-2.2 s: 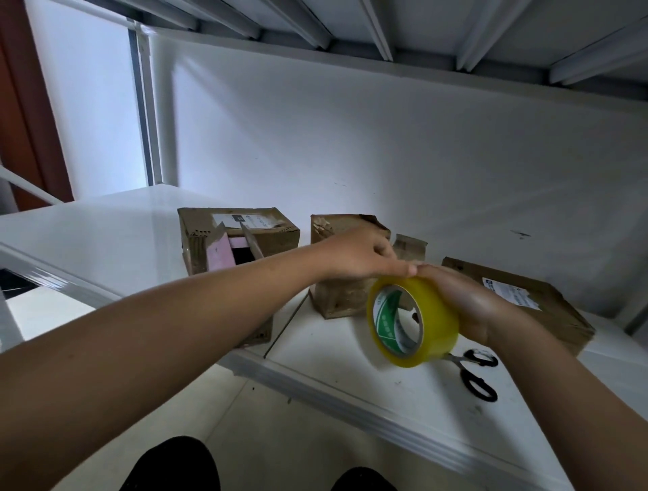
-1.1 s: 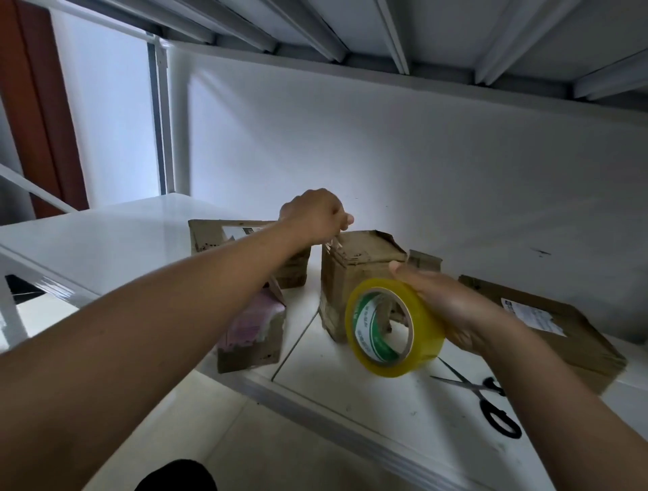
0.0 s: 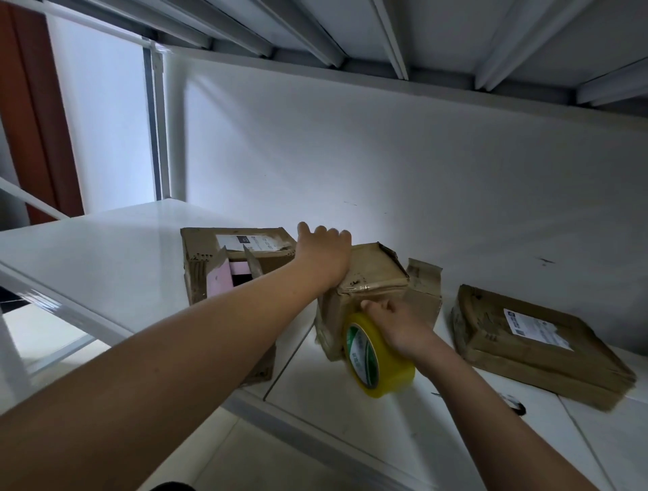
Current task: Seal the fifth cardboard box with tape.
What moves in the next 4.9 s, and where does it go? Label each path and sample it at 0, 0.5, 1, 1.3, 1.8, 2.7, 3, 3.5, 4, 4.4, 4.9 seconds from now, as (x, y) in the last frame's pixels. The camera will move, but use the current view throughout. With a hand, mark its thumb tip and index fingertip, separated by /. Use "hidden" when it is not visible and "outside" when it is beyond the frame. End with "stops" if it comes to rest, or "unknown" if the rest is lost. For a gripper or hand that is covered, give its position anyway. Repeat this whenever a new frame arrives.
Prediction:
yellow tape roll: (378, 354) (375, 357) (403, 301) (390, 317) (387, 314) (492, 429) (493, 427) (482, 432) (406, 264) (369, 250) (379, 247)
small brown cardboard box: (356, 294) (353, 301) (356, 313) (372, 373) (376, 375) (390, 371) (367, 358) (377, 362) (363, 333) (354, 345) (364, 340)
left hand: (341, 248)/(338, 235) (387, 299)/(361, 239) (378, 250)/(354, 283) (350, 314)/(340, 339) (347, 314)/(339, 325) (361, 307)/(361, 286) (410, 344)/(432, 309) (357, 301)/(328, 317) (350, 266)/(346, 283) (385, 307)/(335, 245) (397, 314)/(340, 235)
right hand: (360, 296)/(362, 315) (359, 298)/(356, 313) (406, 272)/(406, 282) (409, 281)/(388, 296) (389, 266)/(380, 287) (435, 351)/(450, 376) (436, 348)/(439, 373) (445, 360)/(446, 383) (409, 200)/(397, 232) (389, 193)/(379, 222) (370, 189)/(371, 226)

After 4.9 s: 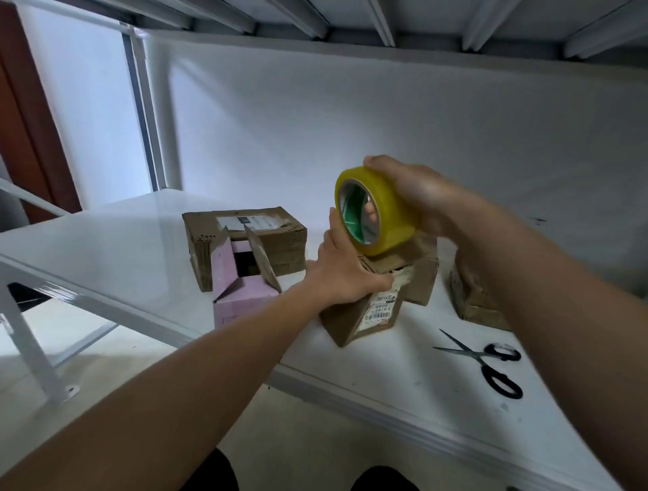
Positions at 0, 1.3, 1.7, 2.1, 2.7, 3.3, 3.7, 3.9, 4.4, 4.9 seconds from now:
yellow tape roll: (375, 211) (388, 313) (384, 316) (388, 333) (381, 341) (378, 277) (372, 273) (394, 282) (444, 311) (436, 357)
small brown cardboard box: (367, 299) (357, 283) (358, 283) (360, 284) (357, 278) (343, 312) (348, 315) (345, 311) (354, 305) (357, 304)
left hand: (396, 273)/(337, 205) (388, 259)/(348, 227) (382, 259)/(344, 228) (383, 261)/(343, 228) (378, 254)/(340, 245) (321, 249)/(319, 266) (312, 262)/(311, 263) (309, 261)/(308, 247) (324, 259)/(308, 268) (349, 257)/(317, 268)
right hand: (362, 155)/(366, 191) (380, 260)/(374, 282) (376, 259)/(370, 281) (368, 276)/(368, 292) (364, 289)/(361, 295) (377, 227)/(370, 257) (366, 225)/(361, 254) (359, 242)/(371, 268) (387, 274)/(398, 290) (396, 308)/(406, 328)

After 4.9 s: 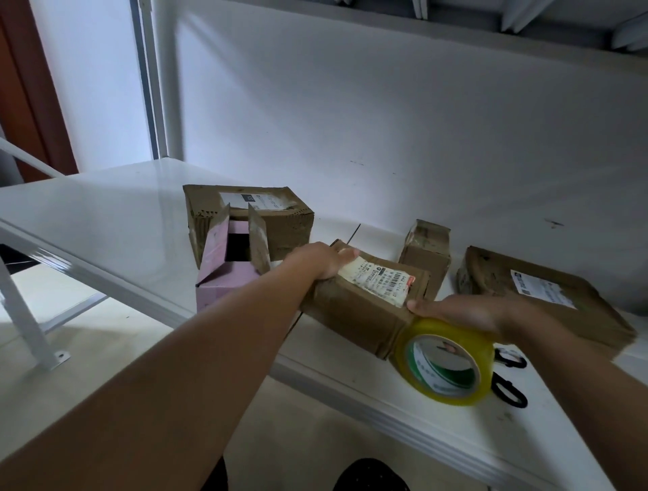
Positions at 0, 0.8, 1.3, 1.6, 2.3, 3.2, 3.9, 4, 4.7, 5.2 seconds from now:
yellow tape roll: (444, 360) (377, 220) (384, 214) (410, 242) (423, 337) (431, 294) (411, 360) (417, 338) (392, 270) (474, 341)
small brown cardboard box: (364, 298) (367, 295) (374, 307) (371, 302) (389, 278) (357, 283) (365, 291) (360, 282) (366, 321) (368, 311)
left hand: (358, 247)/(322, 255) (334, 218)/(345, 229) (400, 294)/(338, 200) (386, 287)/(326, 201) (392, 202)/(381, 167) (340, 199)/(323, 210) (398, 278)/(364, 211) (389, 257)/(353, 233) (358, 263)/(351, 280) (362, 251)/(328, 266)
right hand: (407, 306)/(413, 327) (376, 151)/(371, 187) (387, 146)/(385, 185) (376, 194)/(383, 211) (382, 298)/(394, 282) (419, 254)/(420, 276) (376, 326)/(377, 325) (405, 309)/(387, 309) (412, 224)/(397, 254) (416, 291)/(436, 322)

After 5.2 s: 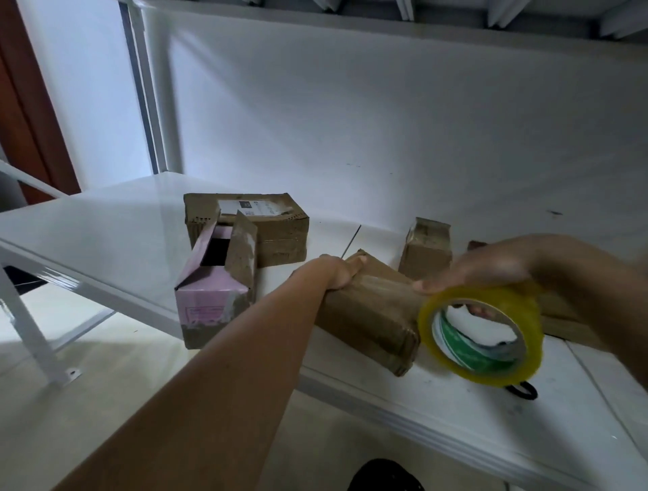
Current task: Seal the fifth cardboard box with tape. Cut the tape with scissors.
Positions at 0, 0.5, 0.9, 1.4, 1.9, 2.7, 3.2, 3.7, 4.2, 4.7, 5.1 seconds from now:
yellow tape roll: (479, 335) (493, 413) (497, 359) (474, 340) (485, 329) (477, 355) stops
small brown cardboard box: (373, 312) (393, 321) (368, 310) (369, 308) (381, 313) stops
black-handled scissors: (520, 389) (520, 389) (520, 389) (520, 389) (520, 389) (519, 374) (561, 353) (499, 337) (496, 329) (524, 405) (509, 406)
left hand: (363, 252)/(330, 269) (390, 273)/(398, 258) (358, 277)/(358, 262) (354, 270)/(338, 272) (403, 269)/(393, 272) (371, 261)/(368, 272) stops
right hand: (418, 289)/(440, 318) (418, 338)/(429, 355) (426, 311)/(438, 314) (419, 288)/(443, 308) (415, 289)/(434, 303) (508, 376)/(506, 361) (542, 339)/(531, 317) (470, 330)/(471, 292) (493, 328)/(471, 291) (497, 356)/(473, 379) (485, 348)/(457, 381)

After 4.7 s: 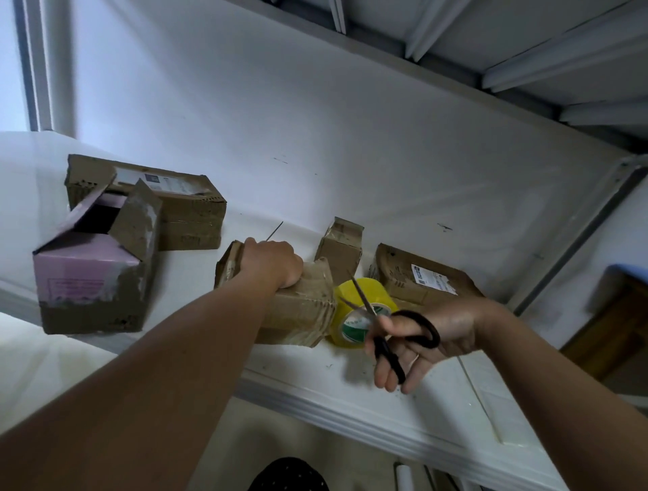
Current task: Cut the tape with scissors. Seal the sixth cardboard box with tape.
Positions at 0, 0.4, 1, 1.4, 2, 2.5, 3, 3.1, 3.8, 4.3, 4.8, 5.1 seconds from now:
black-handled scissors: (383, 329) (373, 333) (349, 325) (346, 324) (342, 319) (347, 318) (454, 315) (459, 352) (432, 377) (415, 371) (384, 347) (382, 353)
right hand: (382, 324)/(366, 356) (374, 319)/(353, 360) (333, 304)/(328, 338) (327, 303)/(328, 332) (322, 294)/(327, 325) (329, 288)/(331, 321) (440, 310)/(448, 326) (446, 350)/(460, 355) (439, 403)/(445, 376) (426, 381)/(409, 349) (391, 351)/(385, 331) (359, 306)/(362, 327)

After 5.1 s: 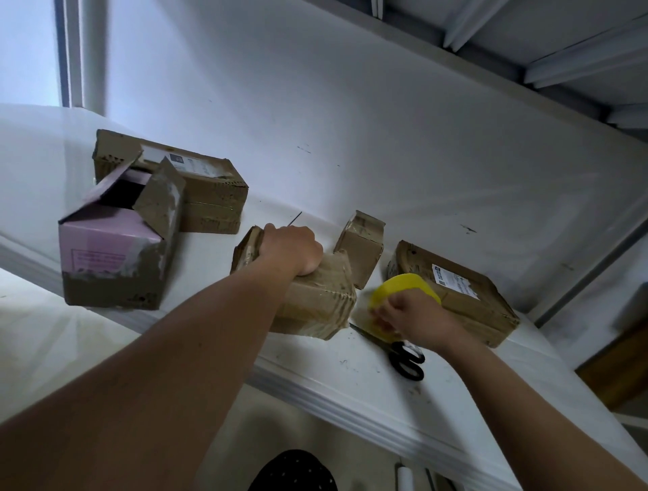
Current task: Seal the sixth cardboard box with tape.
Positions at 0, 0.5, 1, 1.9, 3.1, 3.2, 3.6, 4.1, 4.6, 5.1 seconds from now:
yellow tape roll: (403, 296) (403, 296) (403, 296) (403, 296) (403, 296) (403, 296) (403, 296) (403, 311) (391, 315) (394, 310)
small brown cardboard box: (308, 289) (306, 297) (270, 279) (259, 250) (300, 219) (327, 224) stops
pink and brown cardboard box: (122, 235) (122, 235) (122, 235) (122, 235) (122, 235) (122, 235) (122, 235) (136, 248) (284, 259) (273, 247)
left hand: (310, 234)/(303, 247) (315, 218)/(320, 205) (290, 243)/(255, 265) (251, 253)/(206, 221) (275, 274)/(265, 259) (273, 274)/(265, 261) (287, 288)/(285, 270) (180, 218)/(145, 177) (298, 259)/(287, 215) (403, 285)/(377, 244)
right hand: (378, 303)/(379, 325) (336, 277)/(329, 295) (347, 256)/(331, 276) (308, 282)/(308, 279) (306, 264)/(325, 256) (311, 257)/(319, 251) (449, 260)/(436, 265) (397, 310)/(418, 296) (376, 316)/(396, 310) (367, 316)/(389, 303)

